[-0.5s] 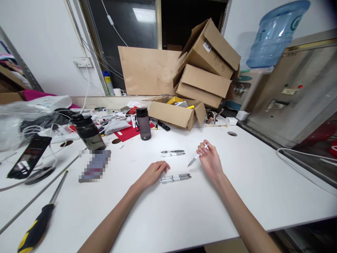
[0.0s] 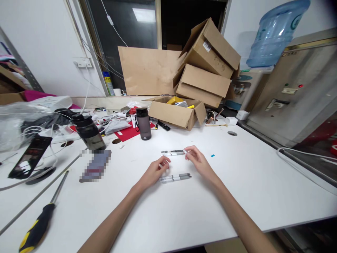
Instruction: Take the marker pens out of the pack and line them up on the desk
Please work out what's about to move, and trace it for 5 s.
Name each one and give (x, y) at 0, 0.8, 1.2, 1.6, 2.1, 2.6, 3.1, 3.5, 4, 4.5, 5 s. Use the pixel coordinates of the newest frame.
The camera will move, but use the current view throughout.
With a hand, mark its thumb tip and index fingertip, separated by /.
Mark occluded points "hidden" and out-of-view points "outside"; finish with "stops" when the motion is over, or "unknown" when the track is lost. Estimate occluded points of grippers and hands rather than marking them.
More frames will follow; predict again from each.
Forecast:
white pen with grey grip: (177, 159) (173, 159) (173, 157) (174, 172) stops
white pen with grey grip: (173, 154) (173, 154) (173, 154) (173, 154) (173, 154) (173, 155) (173, 157) (172, 161) stops
left hand: (169, 163)/(171, 164) (166, 158)/(165, 160) (162, 157)/(163, 156) (163, 173)/(164, 173) (163, 168)/(165, 169) (163, 161)/(163, 156) (164, 160)/(164, 157) (166, 163)/(167, 162) (167, 160)/(169, 169) (166, 159)/(169, 164) (167, 160)/(167, 168)
right hand: (188, 153)/(185, 152) (184, 156)/(180, 158) (186, 157)/(184, 156) (185, 170)/(183, 171) (185, 166)/(184, 169) (187, 163)/(184, 154) (183, 159)/(183, 157) (182, 160)/(180, 162) (183, 159)/(182, 166) (181, 161)/(179, 161) (182, 159)/(181, 160)

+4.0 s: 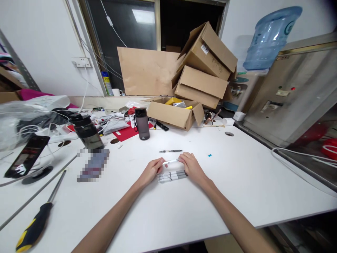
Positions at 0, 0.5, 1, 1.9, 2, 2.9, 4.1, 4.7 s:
right hand: (181, 159)/(180, 165) (179, 160)/(177, 160) (180, 159)/(179, 160) (179, 159)/(178, 159) (179, 160)/(178, 158) (180, 159)/(179, 158) (180, 159)/(179, 157) (181, 158)/(182, 155)

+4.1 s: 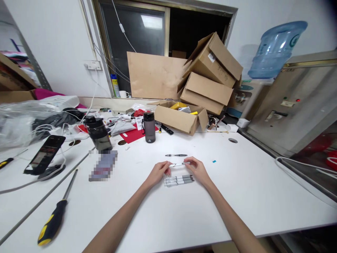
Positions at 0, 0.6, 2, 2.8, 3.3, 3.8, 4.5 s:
white pen with grey grip: (178, 165) (177, 164) (174, 163) (171, 161) stops
left hand: (171, 162)/(171, 173) (169, 160)/(173, 171) (169, 160)/(169, 170) (166, 158)/(168, 166) stops
right hand: (186, 164)/(185, 162) (187, 163)/(188, 159) (190, 158)/(188, 164) (193, 156)/(192, 163) (194, 157)/(193, 156) stops

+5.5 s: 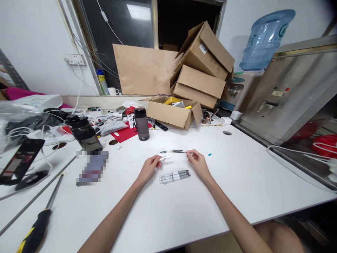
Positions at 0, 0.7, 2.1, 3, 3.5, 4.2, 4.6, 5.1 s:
right hand: (187, 154)/(186, 155) (183, 151)/(183, 153) (184, 149)/(184, 149) (186, 147)/(186, 148) (194, 143)/(194, 153) (192, 144)/(191, 153) (191, 144)/(191, 154) (189, 145)/(191, 154)

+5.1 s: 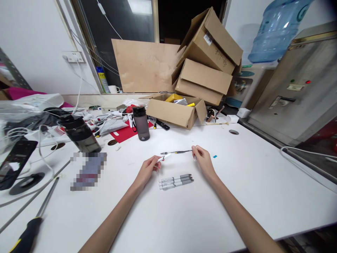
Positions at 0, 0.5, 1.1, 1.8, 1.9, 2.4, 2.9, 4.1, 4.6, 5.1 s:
white pen with grey grip: (165, 157) (166, 158) (169, 156) (171, 155) (170, 155) (172, 157) (173, 160) stops
left hand: (159, 156)/(164, 161) (160, 157)/(165, 160) (162, 158)/(165, 158) (159, 156)/(163, 156) (159, 156)/(163, 156) (163, 159)/(166, 159) (165, 161)/(168, 160) stops
right hand: (192, 147)/(195, 156) (187, 152)/(188, 157) (190, 149)/(185, 154) (188, 151)/(187, 148) (187, 151)/(187, 149) (182, 157)/(181, 155) (182, 155)/(180, 157) (182, 157)/(179, 157) (182, 157)/(179, 158) (182, 156)/(178, 160)

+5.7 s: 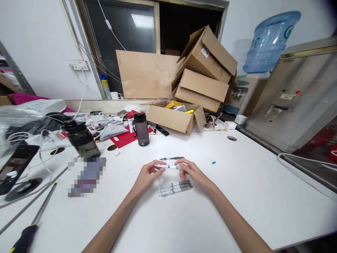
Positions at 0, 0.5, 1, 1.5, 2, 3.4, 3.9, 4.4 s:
white pen with grey grip: (168, 167) (165, 171) (166, 177) (181, 162) (193, 165) (197, 161) stops
left hand: (165, 169)/(166, 166) (164, 168)/(163, 170) (172, 175)/(171, 180) (169, 172)/(171, 175) (164, 169)/(167, 171) stops
right hand: (180, 164)/(176, 166) (174, 176)/(170, 174) (173, 171)/(169, 170) (194, 151)/(190, 154) (201, 148)/(198, 154) (207, 149)/(205, 151) stops

